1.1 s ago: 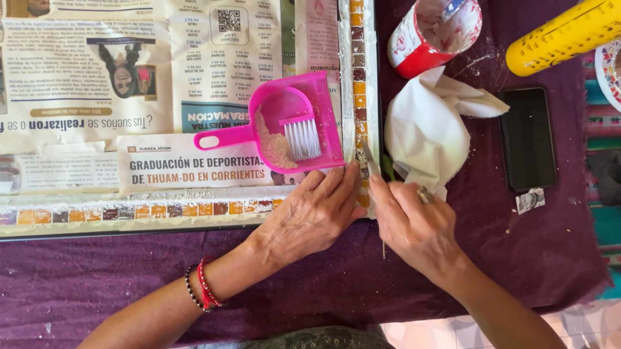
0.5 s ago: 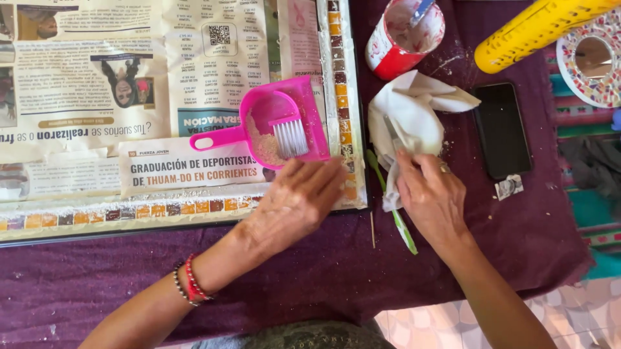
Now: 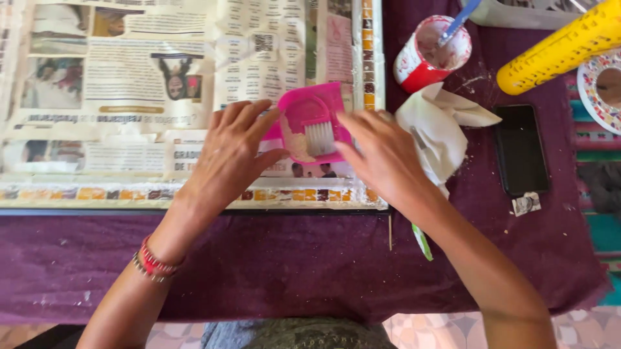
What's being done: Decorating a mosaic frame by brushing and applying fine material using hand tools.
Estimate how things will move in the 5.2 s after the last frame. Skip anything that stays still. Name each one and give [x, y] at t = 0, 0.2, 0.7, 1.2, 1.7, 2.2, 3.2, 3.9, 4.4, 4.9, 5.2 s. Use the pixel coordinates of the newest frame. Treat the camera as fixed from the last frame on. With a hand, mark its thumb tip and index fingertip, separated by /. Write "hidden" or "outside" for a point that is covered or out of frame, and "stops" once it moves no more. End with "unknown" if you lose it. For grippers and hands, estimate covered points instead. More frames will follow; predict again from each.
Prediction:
pink plastic dustpan: [312, 123] [306, 124] [316, 127] [327, 144] [322, 146] [324, 147] [318, 146] [330, 133] stops
small pink brush with white bristles: [316, 124] [316, 124] [315, 116] [391, 136] [369, 151] [385, 155] [369, 163] [400, 131] [386, 118] [378, 122] [388, 124]
left hand: [279, 155]/[282, 113] [281, 156]/[296, 118] [293, 155]/[300, 144] [297, 160]/[278, 160] [277, 154]/[271, 159] [273, 156]/[275, 159] [275, 148]/[270, 155] [301, 146]/[307, 134] [293, 141]/[292, 140] [298, 147]/[298, 133] [296, 152]/[298, 135]
right hand: [341, 145]/[334, 121] [311, 145]/[315, 95] [308, 139]/[313, 95] [386, 141]/[401, 148] [364, 154]/[368, 163] [379, 157]/[386, 168] [362, 164]/[372, 176] [395, 138]/[401, 143] [381, 125]/[385, 131] [375, 128]/[381, 132] [385, 130]/[392, 130]

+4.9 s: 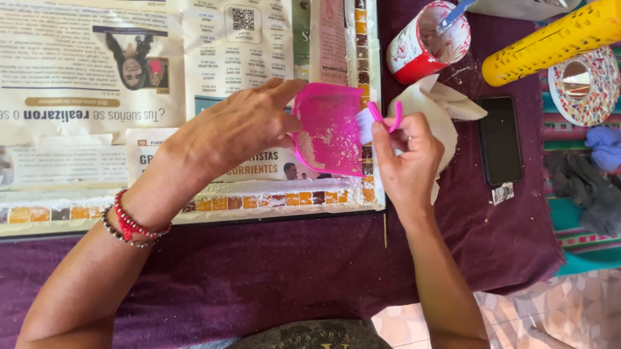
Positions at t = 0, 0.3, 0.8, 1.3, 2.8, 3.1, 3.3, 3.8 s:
pink plastic dustpan: [328, 129] [329, 129] [329, 167] [332, 159] [329, 162] [327, 163] [329, 163] [332, 169]
small pink brush with white bristles: [377, 116] [389, 119] [393, 174] [389, 191] [395, 181] [385, 185] [383, 186] [433, 191]
left hand: [292, 146]/[291, 129] [291, 152]/[292, 132] [262, 161]/[280, 177] [269, 143]/[288, 160] [276, 160]/[287, 162] [273, 160]/[288, 163] [266, 151]/[293, 158] [290, 174]/[300, 173]
right hand: [378, 125]/[384, 129] [389, 127]/[396, 127] [393, 182]/[399, 187] [385, 200]/[389, 205] [396, 188]/[398, 194] [384, 191]/[385, 194] [384, 194]/[385, 197] [431, 203]/[440, 203]

